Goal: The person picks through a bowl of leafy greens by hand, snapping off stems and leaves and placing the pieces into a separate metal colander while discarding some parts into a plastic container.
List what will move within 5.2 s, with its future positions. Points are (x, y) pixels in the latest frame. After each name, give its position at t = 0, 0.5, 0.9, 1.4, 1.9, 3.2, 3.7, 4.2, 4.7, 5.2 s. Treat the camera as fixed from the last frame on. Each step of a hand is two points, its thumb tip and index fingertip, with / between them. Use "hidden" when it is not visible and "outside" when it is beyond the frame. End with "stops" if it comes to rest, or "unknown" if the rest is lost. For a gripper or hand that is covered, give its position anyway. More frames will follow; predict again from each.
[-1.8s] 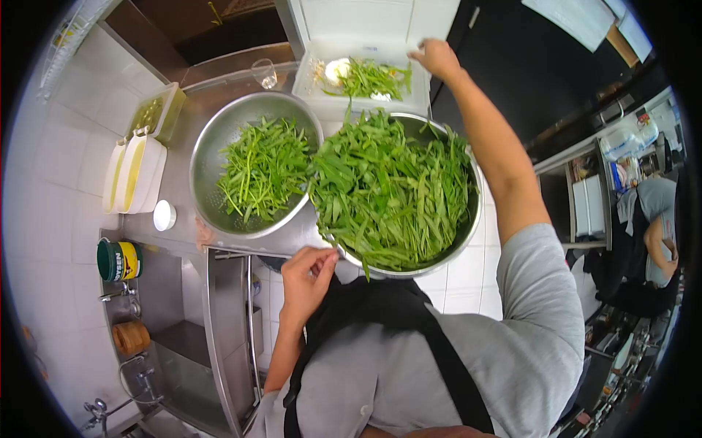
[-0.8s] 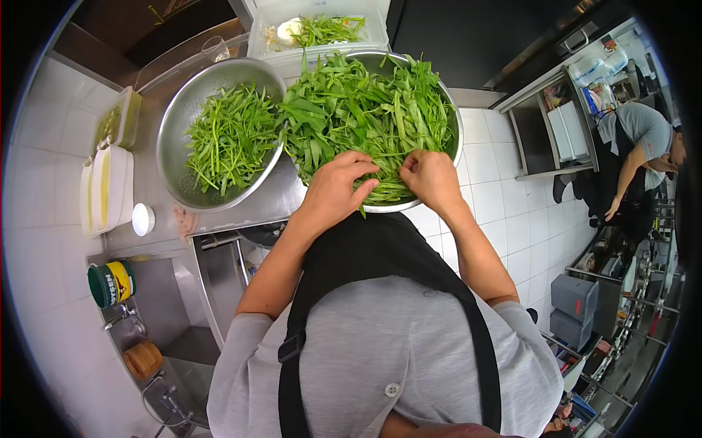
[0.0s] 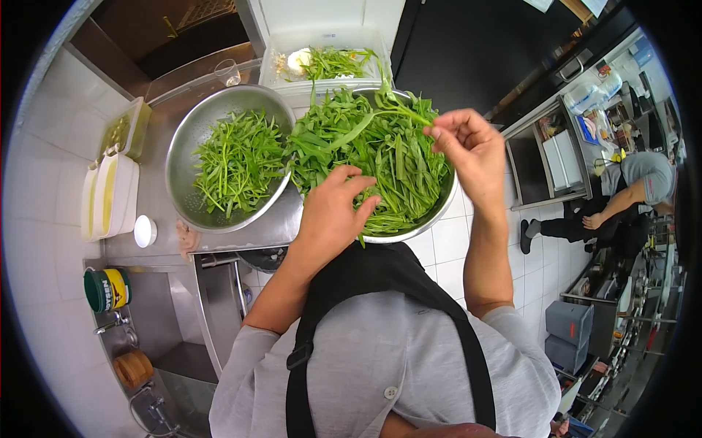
water spinach sprig with thick stem: (397, 107) (351, 146) (330, 150) (347, 152) (340, 149) hidden hidden hidden hidden hidden
water spinach sprig with narrow leaves: hidden hidden hidden hidden hidden (415, 187) (410, 188) (398, 196) (365, 179) (360, 180)
left hand: (376, 200)/(372, 180) (356, 152)/(365, 153) (332, 155)/(344, 156) (371, 177)/(375, 168) (358, 172)/(361, 163) (398, 202)/(410, 193) (392, 203)/(400, 193) (389, 208)/(393, 199) (376, 178)/(380, 179) (372, 182)/(377, 183)
right hand: (435, 128)/(436, 123) (413, 185)/(413, 180) (394, 200)/(397, 198) (410, 174)/(408, 174) (404, 186)/(402, 180) (426, 187)/(428, 180) (418, 191)/(425, 191) (408, 194)/(412, 198) (401, 184)/(405, 191) (402, 182)/(405, 182)

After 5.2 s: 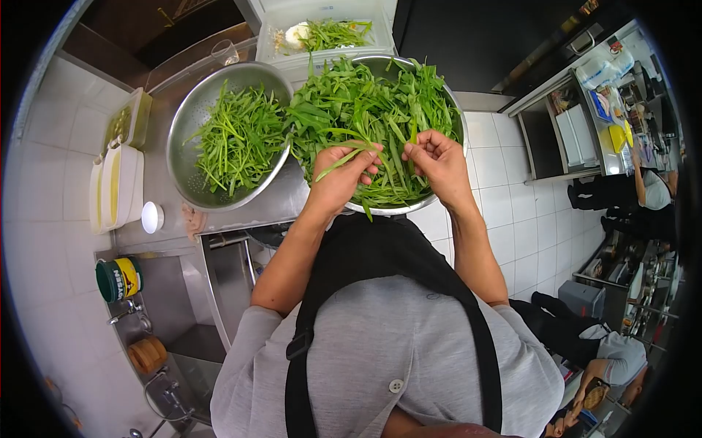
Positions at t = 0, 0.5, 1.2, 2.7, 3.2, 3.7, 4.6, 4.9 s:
water spinach sprig with narrow leaves: (360, 148) (371, 153) (385, 153) hidden hidden hidden hidden hidden
left hand: (373, 150)/(378, 151) (382, 160)/(387, 160) (386, 164)/(385, 158) (258, 147)/(245, 130) (254, 145)/(237, 129) (258, 147)/(252, 134) (393, 175)/(395, 156) (402, 155)/(403, 148)
right hand: (405, 149)/(408, 149) (393, 156)/(394, 151) (395, 159)/(395, 154) (420, 133)/(425, 130) (351, 45)/(347, 28) (425, 131)/(422, 120) (424, 132)/(434, 124) (436, 111)/(441, 109)

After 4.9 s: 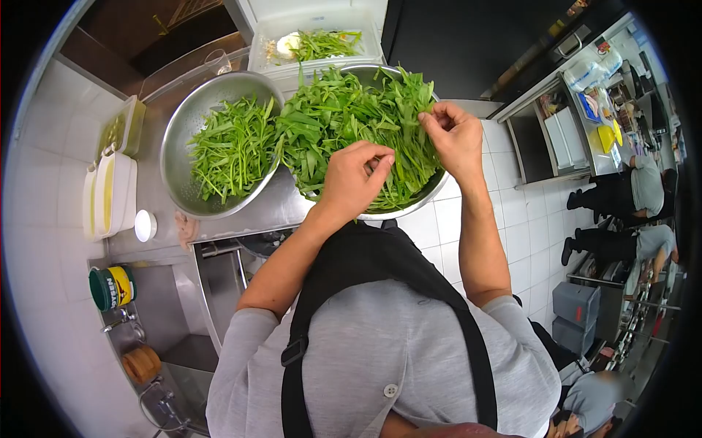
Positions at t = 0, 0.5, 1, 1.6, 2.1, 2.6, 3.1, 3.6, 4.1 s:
long branching water spinach sprig: hidden (390, 155) (365, 144) (369, 120) (368, 137) (373, 138) (389, 141) (314, 91) (193, 113)
left hand: (390, 161)/(390, 154) (405, 173)/(394, 169) (343, 157)/(337, 144) (356, 153)/(353, 145) (368, 154)/(366, 146) (363, 127)/(369, 131) (390, 147)/(400, 154) (328, 113)/(337, 100) (207, 149)/(215, 134)
right hand: (423, 117)/(428, 116) (409, 132)/(416, 115) (411, 149)/(414, 127) (404, 138)/(409, 120) (386, 152)/(388, 149) (404, 159)/(404, 160) (390, 164)/(378, 174) (400, 167)/(387, 158) (356, 45)/(371, 27)

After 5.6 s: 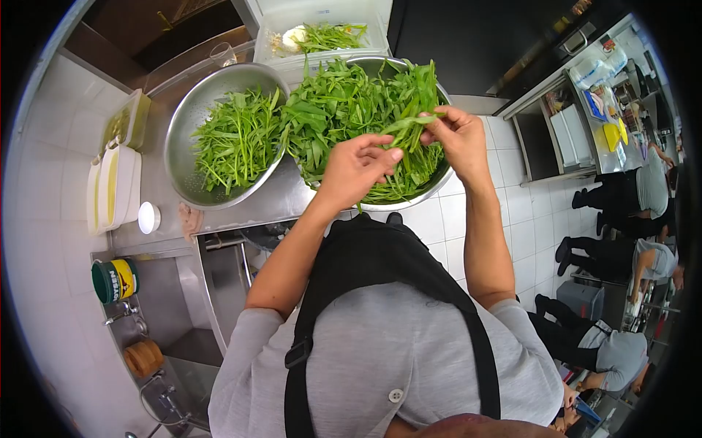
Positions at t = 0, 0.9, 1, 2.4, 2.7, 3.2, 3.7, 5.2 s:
water spinach sprig with long leaf: (411, 123) (418, 103) (423, 106) (339, 116) (332, 120) (283, 117) hidden hidden
left hand: (395, 153)/(396, 148) (377, 150)/(373, 141) (371, 150)/(365, 145) (369, 136)/(375, 132) (354, 138)/(362, 137) (295, 123)/(299, 126) (222, 130)/(221, 128) (394, 155)/(390, 148)
right hand: (424, 116)/(421, 114) (422, 119)/(423, 121) (424, 121)/(425, 122) (385, 145)/(386, 142) (387, 146)/(389, 144) (425, 56)/(434, 27) (457, 126)/(452, 118) (454, 137)/(449, 140)

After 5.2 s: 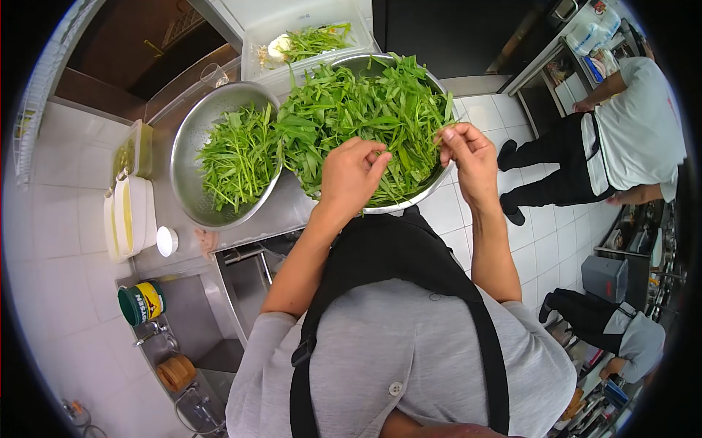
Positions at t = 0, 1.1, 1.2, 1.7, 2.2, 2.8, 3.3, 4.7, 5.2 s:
forked leafy water spinach sprig: (422, 145) (355, 112) (351, 100) (385, 128) (345, 125) (360, 133) (344, 124) (293, 124) (294, 133)
slender green leaf with stalk: hidden hidden (441, 123) (440, 137) (450, 112) (443, 141) (436, 121) hidden hidden
left hand: (386, 157)/(382, 150) (318, 134)/(315, 126) (318, 131)/(312, 120) (374, 155)/(372, 144) (343, 143)/(350, 139) (356, 147)/(360, 141) (338, 142)/(342, 136) (291, 147)/(294, 133) (299, 152)/(304, 150)
right hand: (445, 131)/(440, 135) (407, 135)/(402, 123) (406, 138)/(401, 127) (385, 142)/(384, 141) (409, 131)/(404, 115) (400, 145)/(392, 132) (392, 147)/(395, 146) (352, 152)/(348, 141) (351, 155)/(348, 149)

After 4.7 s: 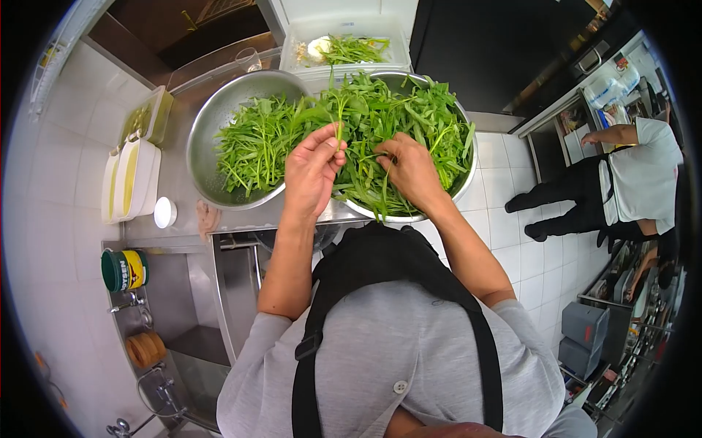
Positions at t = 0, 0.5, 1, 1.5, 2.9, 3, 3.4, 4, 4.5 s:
forked leafy water spinach sprig: (338, 118) (334, 128) (355, 140) (210, 111) hidden hidden hidden hidden hidden
short water spinach stem piece: hidden hidden hidden hidden hidden hidden hidden (281, 108) (268, 99)
left hand: (331, 140)/(336, 127) (335, 147)/(340, 146) (356, 157)/(356, 156) (227, 130)/(224, 128) (283, 123)/(282, 117) (274, 127)/(273, 123) (236, 130)/(237, 123) (263, 122)/(258, 122) (254, 125)/(253, 122)
right hand: (382, 159)/(380, 147) (381, 161)/(380, 155) (375, 163)/(371, 156) (254, 114)/(258, 109) (412, 174)/(412, 171) (412, 172)/(412, 168) (427, 179)/(425, 175) (420, 183)/(420, 179) (299, 136)/(297, 126)

